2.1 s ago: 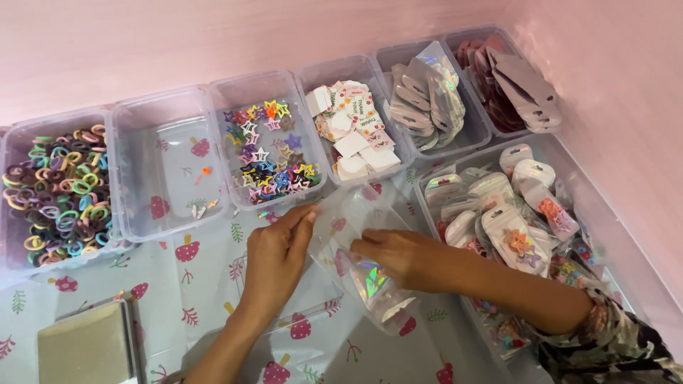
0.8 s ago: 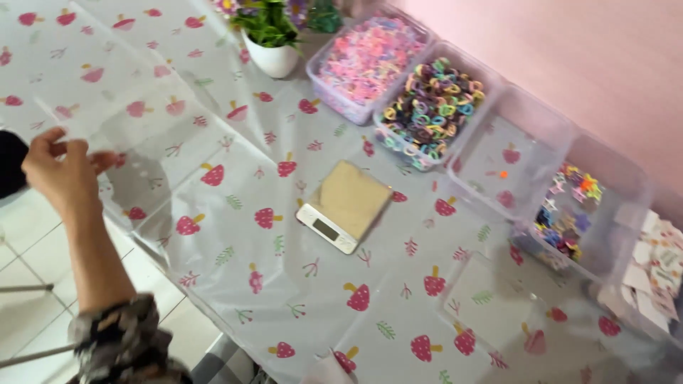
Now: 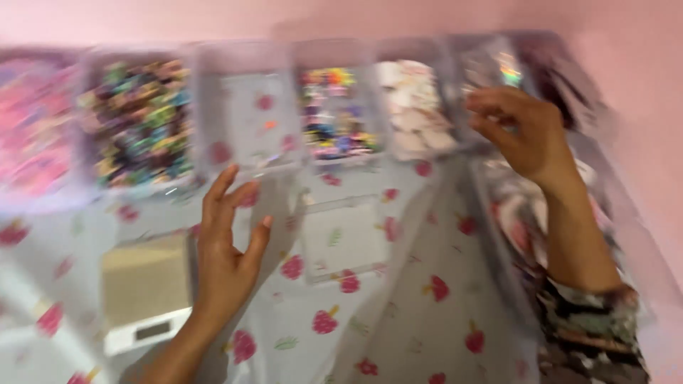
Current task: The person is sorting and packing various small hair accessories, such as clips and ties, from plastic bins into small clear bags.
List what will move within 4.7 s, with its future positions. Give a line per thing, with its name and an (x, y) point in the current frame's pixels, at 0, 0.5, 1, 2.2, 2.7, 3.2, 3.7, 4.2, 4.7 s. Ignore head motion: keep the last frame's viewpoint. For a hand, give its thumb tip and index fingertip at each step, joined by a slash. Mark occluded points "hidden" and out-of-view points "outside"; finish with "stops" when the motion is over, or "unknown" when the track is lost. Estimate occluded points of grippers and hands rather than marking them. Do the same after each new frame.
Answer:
holographic zip pouch: hidden hidden (491, 77) (325, 187) (320, 191) (318, 210) (322, 173) (315, 187) (300, 186)
left hand: (263, 219)/(258, 188) (296, 187)/(274, 157) (309, 189)/(283, 160) (311, 185)/(297, 132) (313, 189)/(310, 147) (320, 199)/(310, 144) (316, 181)/(321, 166) (304, 176)/(314, 180) (297, 173)/(304, 173)
right hand: (473, 119)/(469, 106) (572, 189)/(564, 170) (494, 103)/(500, 82) (337, 155)/(323, 169) (323, 167)/(316, 143) (336, 167)/(332, 183) (331, 166)/(333, 141) (320, 174)/(322, 155) (315, 181)/(303, 174)

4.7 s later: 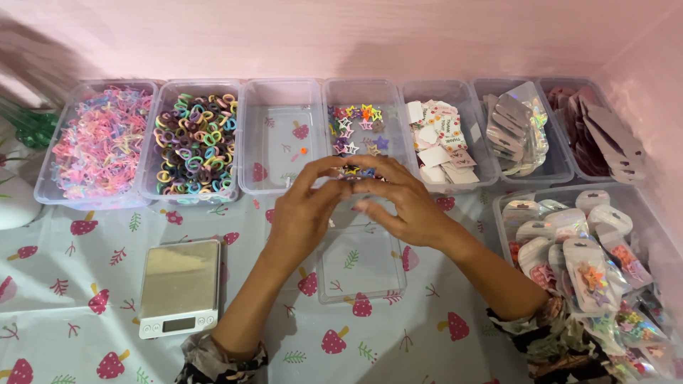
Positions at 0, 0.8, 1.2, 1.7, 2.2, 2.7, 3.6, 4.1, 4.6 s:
holographic zip pouch: (344, 203) (327, 201) (282, 172) (276, 169) (277, 168) (279, 170) (280, 172) (293, 181) (340, 247)
yellow star hair clip: hidden hidden hidden hidden (371, 153) (350, 251) (330, 249) (330, 249) hidden
purple star hair clip: hidden hidden hidden hidden (381, 151) (362, 245) (346, 261) (344, 261) (351, 213)
orange star hair clip: hidden hidden hidden hidden hidden (349, 269) (335, 283) stops
pink star hair clip: hidden hidden hidden hidden hidden (359, 265) (385, 285) stops
left hand: (342, 191)/(349, 192) (360, 216)/(351, 193) (311, 170)/(298, 164) (300, 161)/(294, 159) (303, 163)/(296, 157) (306, 161)/(300, 160) (304, 165)/(300, 167) (324, 179)/(321, 164) (366, 274)/(365, 247)
right hand: (358, 201)/(347, 193) (356, 205)/(336, 200) (364, 171)/(356, 155) (362, 159)/(352, 158) (380, 157)/(371, 139) (358, 251)/(349, 245) (381, 160)/(384, 135) (348, 258)/(343, 251) (367, 212)/(358, 210)

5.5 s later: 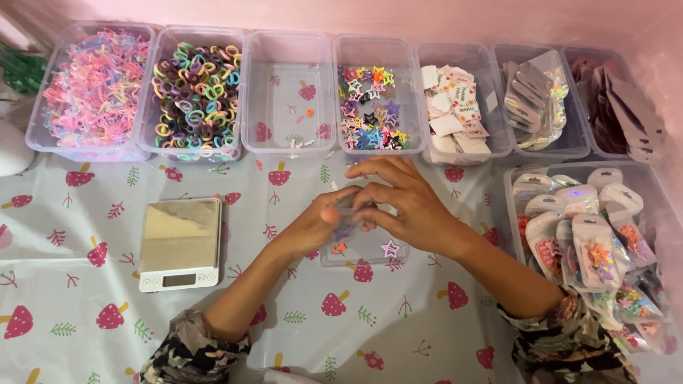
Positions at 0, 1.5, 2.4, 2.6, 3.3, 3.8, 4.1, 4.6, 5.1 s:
holographic zip pouch: (347, 213) (344, 206) (331, 200) (346, 213) (310, 191) (322, 197) (337, 204) (342, 210) (329, 203)
yellow star hair clip: hidden hidden hidden hidden hidden (360, 242) (365, 179) (338, 213) (325, 205)
purple star hair clip: (344, 229) hidden (327, 214) (340, 223) (314, 206) (324, 211) (328, 220) (338, 225) (333, 219)
orange star hair clip: (339, 247) (339, 247) (354, 208) (357, 197) (311, 196) (325, 200) (331, 212) (341, 218) (332, 209)
left hand: (326, 212)/(377, 203) (336, 194)/(365, 209) (314, 170)/(358, 181) (342, 182)/(374, 190) (281, 162)/(334, 173) (300, 167)/(349, 179) (317, 175)/(361, 191) (329, 180)/(368, 194) (300, 171)/(354, 186)
right hand: (355, 212)/(356, 209) (347, 213)/(344, 213) (364, 208)/(349, 210) (368, 192)/(360, 193) (337, 223)/(331, 214) (366, 235)/(354, 235) (377, 178)/(377, 177) (374, 195)/(364, 197) (399, 249)/(382, 246)

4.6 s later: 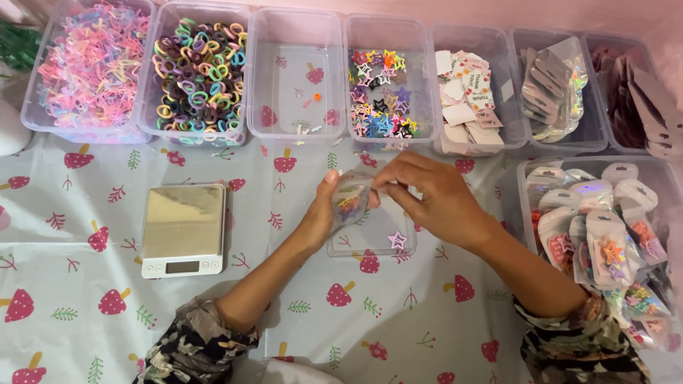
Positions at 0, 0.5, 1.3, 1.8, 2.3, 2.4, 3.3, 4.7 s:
holographic zip pouch: (350, 199) (337, 192) (346, 200) (358, 197) (366, 206) (369, 199) (406, 188) (367, 188)
yellow star hair clip: (347, 203) (333, 194) (342, 202) (353, 197) (370, 195) (373, 194) (402, 191) (363, 192)
purple star hair clip: (347, 215) (342, 209) (343, 215) hidden hidden hidden (407, 202) (365, 205)
orange star hair clip: (350, 208) (340, 198) (344, 208) (351, 212) (359, 216) (359, 215) (409, 192) (369, 195)
pink star hair clip: (397, 240) hidden hidden (383, 185) hidden hidden hidden hidden
left hand: (338, 169)/(376, 184) (308, 158)/(363, 176) (326, 170)/(372, 192) (336, 177)/(377, 198) (354, 180)/(389, 185) (345, 183)/(386, 191) (412, 148)/(424, 165) (350, 147)/(397, 172)
right hand: (386, 185)/(376, 187) (406, 240)/(389, 237) (403, 219)/(388, 211) (397, 179)/(387, 178) (384, 185)/(380, 177) (393, 174)/(389, 170) (452, 105)/(454, 81) (392, 156)/(389, 148)

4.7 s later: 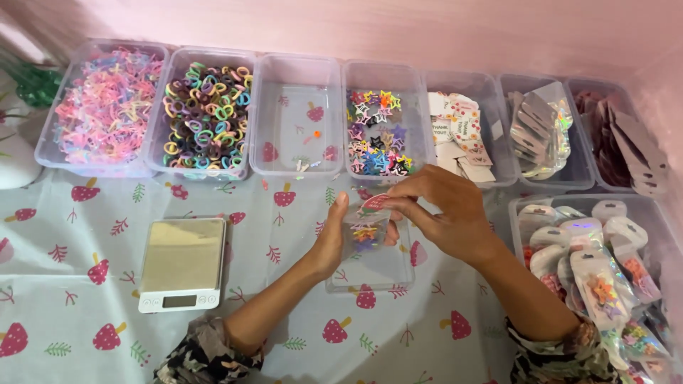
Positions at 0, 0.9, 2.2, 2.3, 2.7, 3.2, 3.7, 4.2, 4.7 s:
holographic zip pouch: (364, 227) (363, 225) (369, 209) (369, 208) (368, 207) (367, 209) (362, 201) (578, 221) (522, 218)
small thank-you card: (375, 203) (366, 221) (372, 217) (372, 215) (371, 216) (370, 218) (380, 208) (629, 245) hidden
left hand: (347, 189)/(393, 211) (354, 187)/(388, 204) (369, 200)/(369, 196) (373, 201)/(371, 196) (372, 205)/(368, 202) (367, 202)/(363, 199) (344, 192)/(349, 176) (354, 204)/(361, 192) (356, 208)/(362, 196)
right hand: (387, 202)/(384, 195) (377, 218)/(370, 217) (376, 204)/(376, 179) (378, 202)/(376, 177) (377, 207)/(369, 183) (375, 204)/(369, 179) (390, 192)/(381, 171) (635, 210)/(633, 188) (602, 203)/(591, 194)

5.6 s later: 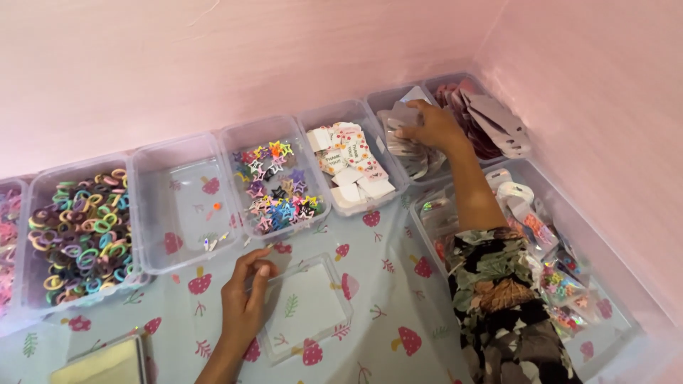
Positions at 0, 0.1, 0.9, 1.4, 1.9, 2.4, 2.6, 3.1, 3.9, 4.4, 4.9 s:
holographic zip pouch: (403, 119) (403, 119) (259, 256) (266, 263) (261, 277) (255, 267) (252, 285) (253, 288) (225, 270) stops
left hand: (263, 268)/(268, 253) (262, 267)/(267, 253) (269, 272)/(235, 245) (261, 269)/(253, 243) (242, 262)/(246, 262) (265, 272)/(240, 243) (282, 289)/(278, 254) (288, 299)/(282, 269) (255, 274)/(240, 264) (242, 267)/(227, 257) (243, 267)/(229, 258)
right hand: (397, 133)/(407, 104) (402, 132)/(407, 105) (272, 238)/(262, 239) (271, 240)/(265, 227) (260, 255)/(251, 258) (264, 259)/(260, 264) (255, 277)/(253, 280) (263, 290)/(265, 290) (267, 243)/(248, 247) (271, 221)/(256, 205) (277, 188)/(270, 190)

